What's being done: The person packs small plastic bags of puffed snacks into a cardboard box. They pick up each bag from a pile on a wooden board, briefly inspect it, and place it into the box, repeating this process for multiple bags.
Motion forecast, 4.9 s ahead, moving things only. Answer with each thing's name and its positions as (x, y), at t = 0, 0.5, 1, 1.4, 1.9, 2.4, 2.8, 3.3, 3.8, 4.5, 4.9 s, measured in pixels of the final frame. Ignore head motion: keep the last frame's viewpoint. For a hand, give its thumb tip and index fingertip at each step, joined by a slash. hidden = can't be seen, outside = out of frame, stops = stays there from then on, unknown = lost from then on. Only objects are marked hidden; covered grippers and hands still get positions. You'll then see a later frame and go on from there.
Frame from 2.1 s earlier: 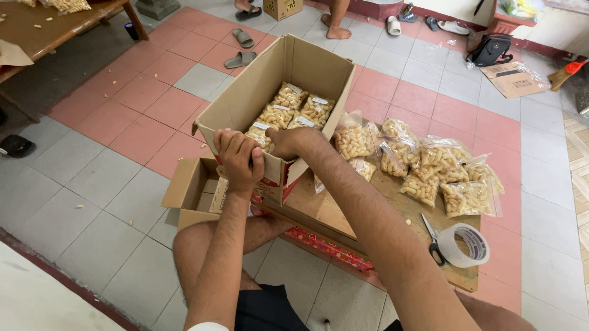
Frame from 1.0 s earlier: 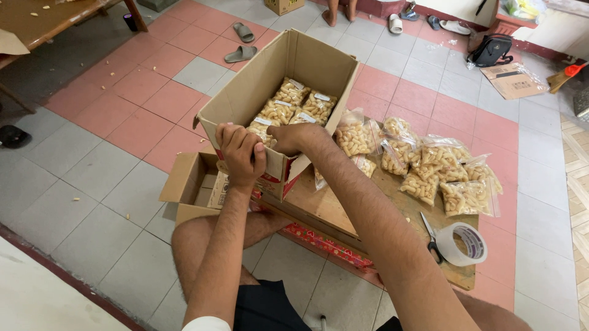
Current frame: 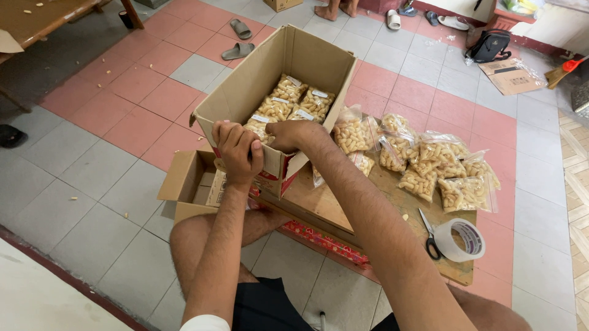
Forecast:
small labeled bag of puffed snacks: (362, 164) (362, 164) (362, 164) (362, 164) (362, 164) (362, 164) (362, 164) (360, 172) (407, 178) (417, 190) (416, 188)
left hand: (258, 143)/(255, 144) (258, 143)/(255, 144) (259, 143)/(255, 145) (258, 142)/(255, 144) (259, 142)/(255, 144) (258, 144)/(254, 144) (253, 144)/(250, 145) (250, 144)/(246, 147) (250, 138)/(250, 146) (416, 203)/(401, 176) (413, 192)/(411, 190)
right hand: (270, 150)/(268, 133) (267, 150)/(267, 135) (267, 149)/(268, 134) (266, 147)/(269, 134) (263, 136)/(267, 125) (298, 141)/(294, 131) (319, 171)/(318, 148) (356, 191)/(360, 171) (401, 188)/(424, 169) (418, 206)/(447, 178) (422, 202)/(418, 187)

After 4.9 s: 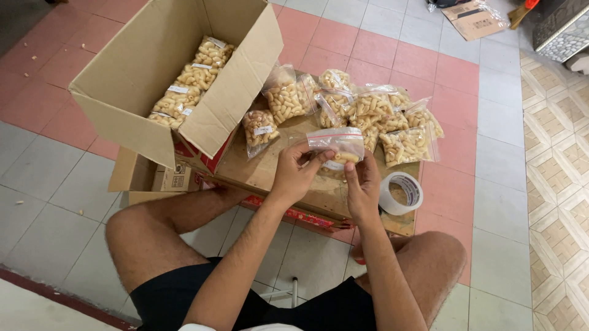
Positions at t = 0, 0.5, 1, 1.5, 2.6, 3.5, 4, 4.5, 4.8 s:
small labeled bag of puffed snacks: (337, 149) (342, 157) (347, 160) (341, 161) (330, 164) stops
left hand: (336, 154)/(335, 152) (337, 158)/(336, 156) (345, 158)/(344, 160) (334, 154)/(335, 156) (324, 159)/(312, 147) (337, 170)/(313, 147) (335, 177)/(323, 149) stops
right hand: (348, 163)/(346, 147) (354, 157)/(348, 159) (369, 160)/(376, 156) (349, 168)/(340, 154) (314, 179)/(335, 150) (323, 175)/(341, 148) (326, 175)/(341, 147) stops

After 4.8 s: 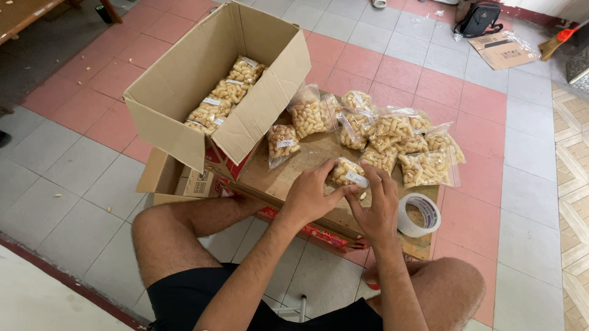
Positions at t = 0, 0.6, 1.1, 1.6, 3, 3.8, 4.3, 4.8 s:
small labeled bag of puffed snacks: (350, 176) (357, 169) (358, 179) (330, 193) (248, 111) (258, 110) (255, 108) (254, 114)
left hand: (357, 188)/(341, 167) (354, 181)/(344, 160) (351, 188)/(347, 164) (324, 207)/(323, 177) (185, 129)/(189, 131) (190, 124)/(191, 125) stops
right hand: (347, 187)/(362, 162) (352, 180)/(377, 156) (346, 187)/(371, 162) (327, 204)/(339, 175) (239, 128)/(270, 114) (230, 109)/(248, 98) stops

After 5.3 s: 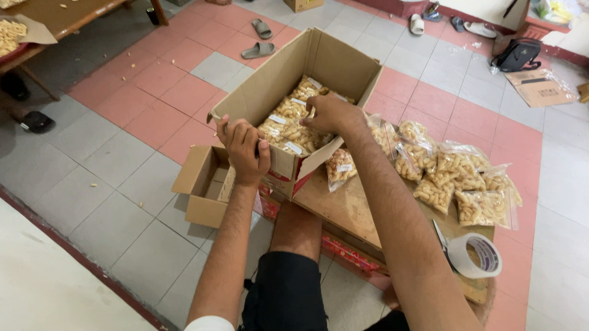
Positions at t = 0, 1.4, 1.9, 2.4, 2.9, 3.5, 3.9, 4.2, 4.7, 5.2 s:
small labeled bag of puffed snacks: (318, 134) hidden hidden hidden hidden (321, 119) stops
right hand: (302, 121)/(309, 111) (302, 120)/(308, 108) (304, 114)/(308, 104) (303, 112)/(307, 103) (303, 111)/(307, 103) (313, 78)/(310, 86) (331, 68)/(325, 76) (336, 69)/(329, 75) (344, 124)/(335, 101) (325, 190)/(335, 159)

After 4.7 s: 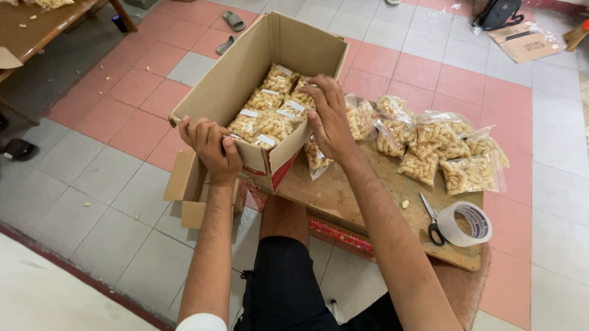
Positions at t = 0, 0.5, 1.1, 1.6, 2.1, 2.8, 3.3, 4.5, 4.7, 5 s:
small labeled bag of reddish puffed snacks: (318, 155) (318, 156) (340, 172) (364, 167) (375, 168) (375, 162) (385, 167) stops
left hand: (230, 140)/(227, 139) (226, 140)/(223, 142) (223, 141)/(220, 144) (222, 139)/(220, 143) (221, 140)/(220, 146) (221, 140)/(220, 145) (225, 129)/(226, 141) (381, 161)/(379, 173) (376, 160)/(374, 176) (374, 154)/(372, 174)
right hand: (310, 110)/(299, 87) (310, 179)/(315, 147) (339, 193)/(353, 156) (366, 187)/(371, 151) (383, 176)/(402, 144) (361, 171)/(374, 153) (388, 160)/(380, 158) (409, 168)/(400, 167) (413, 167)/(419, 160) (417, 167)/(403, 163)

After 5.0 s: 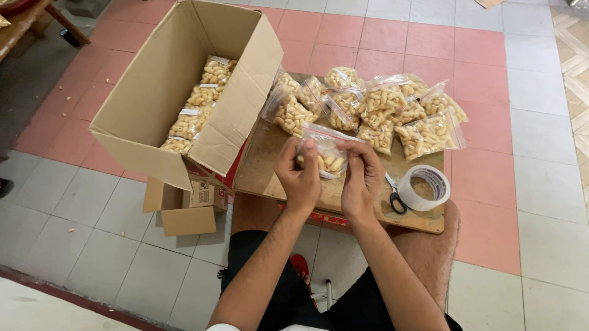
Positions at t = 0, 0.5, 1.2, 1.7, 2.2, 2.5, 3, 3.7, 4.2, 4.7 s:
small labeled bag of reddish puffed snacks: (325, 154) (315, 150) (361, 158) (364, 162) (340, 162) (332, 167) (345, 176) (377, 176) stops
left hand: (309, 140)/(314, 160) (295, 121)/(282, 132) (357, 185)/(346, 134) (356, 183)/(346, 146) (333, 180)/(328, 145) (329, 183)/(328, 153) (348, 193)/(331, 156) (362, 193)/(369, 167) (361, 193)/(369, 175) (362, 193)/(369, 176)
right hand: (355, 145)/(341, 143) (310, 170)/(328, 141) (379, 168)/(375, 137) (397, 172)/(379, 143) (353, 179)/(359, 133) (326, 183)/(337, 145) (362, 184)/(351, 152) (411, 170)/(387, 147) (411, 174)/(382, 154) (413, 174)/(382, 158)

